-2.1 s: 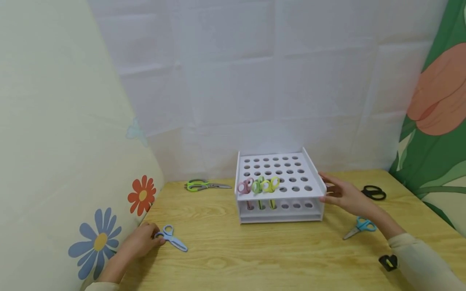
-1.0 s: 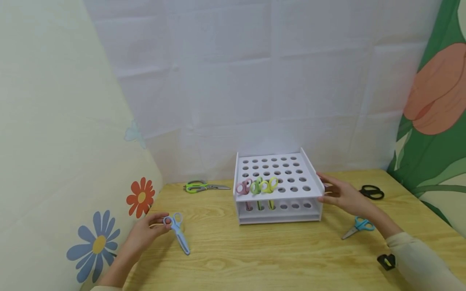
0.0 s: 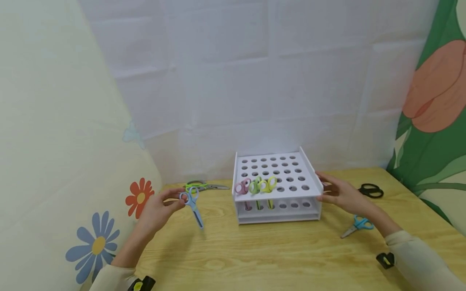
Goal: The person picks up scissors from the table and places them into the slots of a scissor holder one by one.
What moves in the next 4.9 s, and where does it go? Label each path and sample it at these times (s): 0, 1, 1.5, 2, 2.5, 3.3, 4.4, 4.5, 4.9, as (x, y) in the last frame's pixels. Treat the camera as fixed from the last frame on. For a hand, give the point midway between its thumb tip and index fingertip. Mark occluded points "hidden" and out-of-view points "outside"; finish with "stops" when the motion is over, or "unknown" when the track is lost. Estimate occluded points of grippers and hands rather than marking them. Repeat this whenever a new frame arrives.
light blue craft scissors: (193, 205) (224, 164) (235, 164) (238, 170) (239, 175) (242, 176) stops
left hand: (178, 196) (207, 156) (220, 156) (224, 164) (225, 170) (230, 174) (224, 173) (223, 174) (214, 177)

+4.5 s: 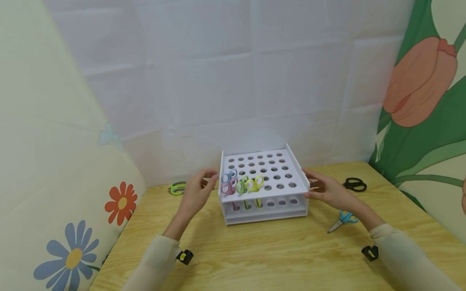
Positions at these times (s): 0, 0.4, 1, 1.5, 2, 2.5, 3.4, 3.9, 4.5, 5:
left hand: (209, 175) (200, 178) (193, 179) (184, 182) (177, 189) (174, 190) (171, 192) (170, 195) (169, 190) (167, 189)

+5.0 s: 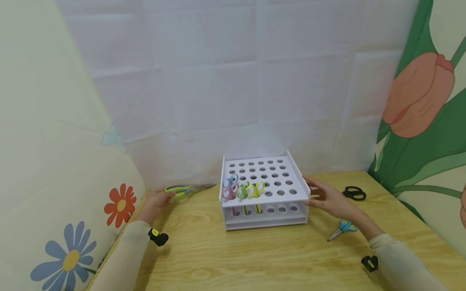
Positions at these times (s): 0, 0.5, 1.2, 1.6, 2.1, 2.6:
large green and grey scissors: (189, 190) (190, 184) (188, 178) (190, 177) (196, 172) (202, 162)
left hand: (167, 192) (166, 181) (166, 166) (173, 161) (182, 153) (191, 142)

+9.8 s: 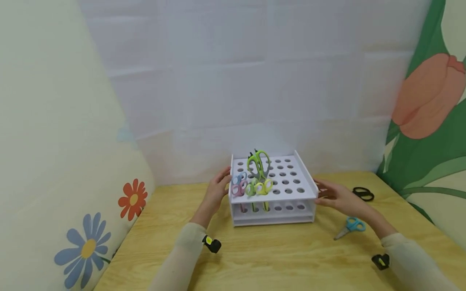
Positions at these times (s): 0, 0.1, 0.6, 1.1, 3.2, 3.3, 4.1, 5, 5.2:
black-handled scissors: (358, 194) (358, 194) (358, 194) hidden hidden (351, 192) (348, 185) (358, 165) (354, 158)
right hand: (305, 189) (306, 190) (318, 197) (330, 194) unknown

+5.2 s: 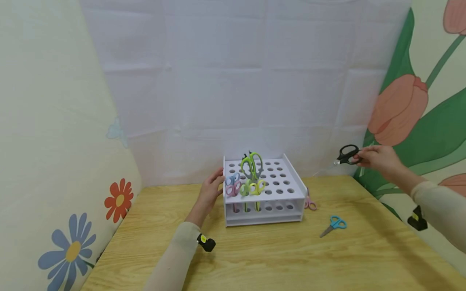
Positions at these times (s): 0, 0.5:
black-handled scissors: (339, 161) (321, 153)
right hand: (349, 151) (332, 144)

